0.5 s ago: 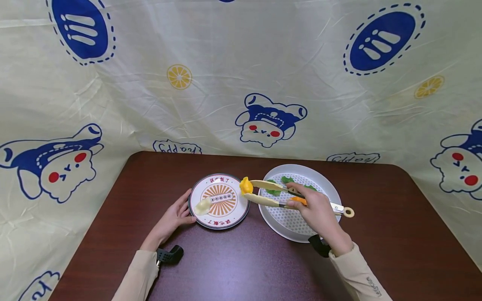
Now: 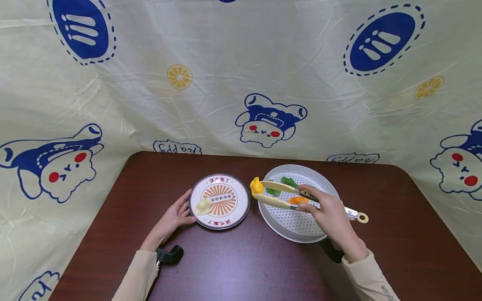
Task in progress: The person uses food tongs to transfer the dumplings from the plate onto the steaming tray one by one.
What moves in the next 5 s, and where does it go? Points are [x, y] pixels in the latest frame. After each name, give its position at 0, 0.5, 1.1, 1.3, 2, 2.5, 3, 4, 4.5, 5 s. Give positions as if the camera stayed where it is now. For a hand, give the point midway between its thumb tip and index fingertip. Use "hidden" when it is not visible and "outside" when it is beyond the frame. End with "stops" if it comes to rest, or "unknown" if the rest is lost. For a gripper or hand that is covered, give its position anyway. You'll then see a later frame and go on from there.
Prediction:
food tongs with cream tips: [307, 202] [322, 210] [330, 219] [330, 219] [335, 221] [334, 220] [322, 213] [256, 213] [248, 209] [248, 208]
yellow dumpling: [257, 186] [270, 190] [274, 203] [275, 204] [281, 205] stops
right hand: [305, 196] [320, 203] [324, 210] [324, 212] [328, 213] [327, 211] [316, 206] [256, 207] [248, 202] [248, 202]

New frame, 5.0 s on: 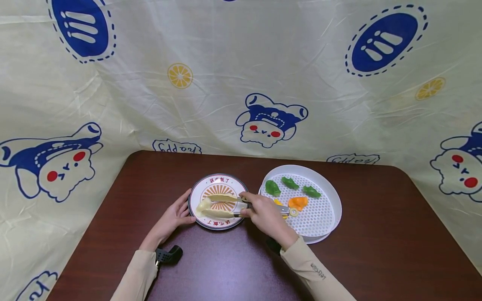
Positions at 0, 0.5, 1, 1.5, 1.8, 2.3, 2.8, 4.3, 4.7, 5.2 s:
food tongs with cream tips: [249, 208] [255, 207] [277, 207] [303, 211] [322, 218] [345, 230] [344, 232] [297, 230] [281, 230] [266, 236]
white dumpling: [204, 205] [209, 203] [227, 200] [250, 200] [266, 202] [277, 214] [289, 221] [295, 221] stops
right hand: [248, 202] [256, 200] [276, 200] [302, 203] [319, 209] [340, 218] [337, 221] [302, 217] [285, 219] [270, 225]

